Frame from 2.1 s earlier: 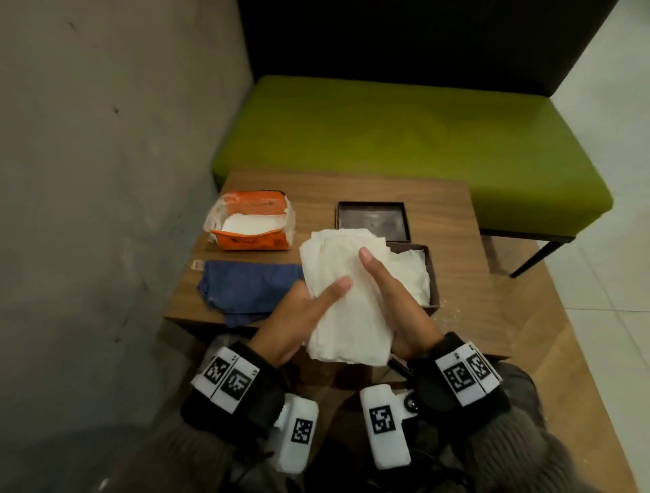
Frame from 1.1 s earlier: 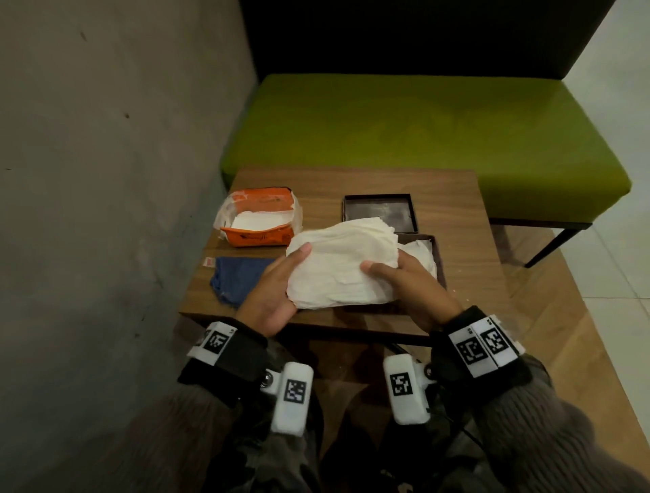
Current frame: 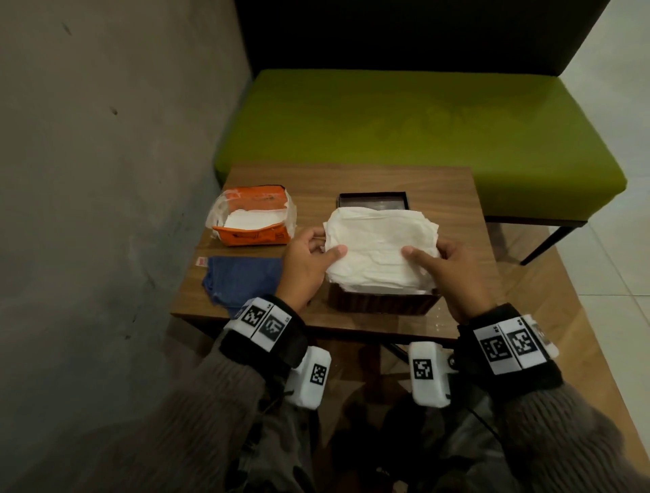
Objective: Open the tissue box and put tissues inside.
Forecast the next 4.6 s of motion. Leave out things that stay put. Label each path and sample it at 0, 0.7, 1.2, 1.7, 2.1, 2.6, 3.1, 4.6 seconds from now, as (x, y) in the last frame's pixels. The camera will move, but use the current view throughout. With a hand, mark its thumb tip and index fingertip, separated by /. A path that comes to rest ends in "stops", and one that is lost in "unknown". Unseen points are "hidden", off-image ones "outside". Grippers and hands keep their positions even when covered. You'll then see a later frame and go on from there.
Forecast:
stack of white tissues: (255, 219) (255, 219) (255, 219) (263, 225) (268, 229) (271, 201) (237, 195) (308, 258)
orange plastic tissue wrapper: (252, 215) (252, 215) (252, 215) (261, 222) (257, 220) (272, 221) (280, 189) (284, 187)
left hand: (344, 246)/(333, 233) (370, 269)/(373, 251) (258, 212)/(259, 205) (271, 254)/(268, 226) (266, 230)/(267, 220) (267, 203)/(279, 186) (232, 185)/(230, 167) (304, 252)/(306, 238)
right hand: (404, 249)/(406, 240) (379, 279)/(383, 257) (361, 283)/(363, 272) (358, 275)/(363, 271) (362, 283)/(361, 270) (360, 280)/(362, 270) (360, 283)/(373, 274) (350, 245)/(347, 262)

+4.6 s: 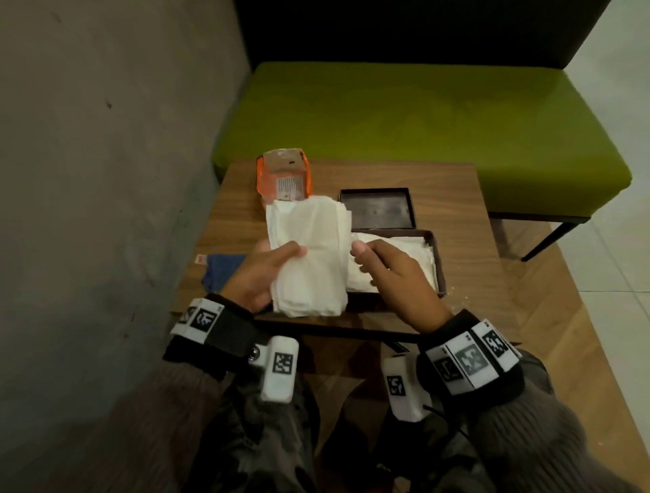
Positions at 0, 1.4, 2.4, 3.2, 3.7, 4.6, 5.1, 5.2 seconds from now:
stack of white tissues: (310, 256) (345, 323) (395, 265) (390, 258) (385, 259) (385, 259) hidden hidden
dark brown tissue box lid: (378, 208) (378, 208) (378, 208) (378, 208) (378, 208) (345, 154) (376, 247) (388, 250)
left hand: (305, 250)/(308, 236) (315, 292)/(319, 275) (355, 248)/(345, 237) (372, 275)/(365, 252) (332, 217)/(347, 213) (321, 178)/(314, 167) (337, 202)/(332, 191) (348, 213)/(340, 198)
right hand: (353, 243)/(350, 261) (376, 286)/(371, 284) (422, 252)/(424, 244) (378, 281)/(381, 263) (349, 300)/(354, 271) (364, 260)/(385, 219) (431, 228)/(421, 239) (441, 229)/(432, 238)

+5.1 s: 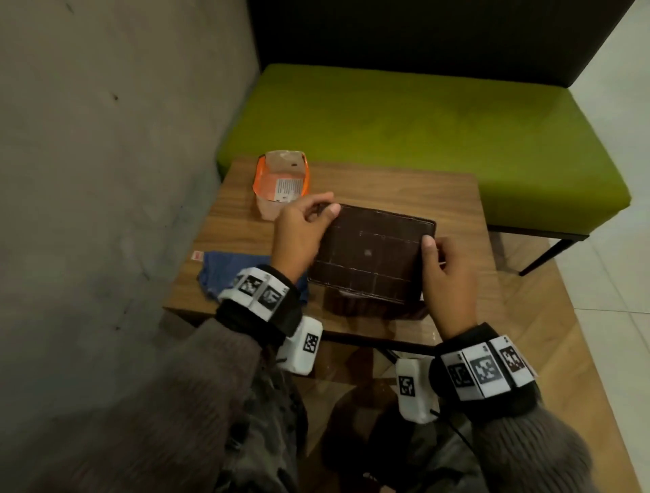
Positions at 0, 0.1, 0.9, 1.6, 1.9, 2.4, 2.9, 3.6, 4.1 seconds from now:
dark brown tissue box lid: (373, 253) (384, 256) (385, 267) (385, 257) (382, 265) hidden hidden hidden hidden
brown woven tissue box: (375, 300) (375, 300) (375, 300) (375, 300) (375, 300) (395, 237) (390, 266) stops
left hand: (335, 206)/(331, 194) (346, 217)/(339, 202) (350, 237)/(343, 230) (379, 251)/(373, 221) (329, 225)/(319, 239) (355, 219)/(338, 223) (357, 251)/(360, 244) (389, 246)/(386, 245) (361, 263)/(361, 249)
right hand: (428, 236)/(417, 247) (438, 238)/(429, 247) (432, 247)/(429, 241) (390, 250)/(400, 224) (437, 246)/(447, 263) (421, 233)/(454, 223) (386, 282)/(435, 243) (371, 280)/(426, 237) (386, 290)/(417, 257)

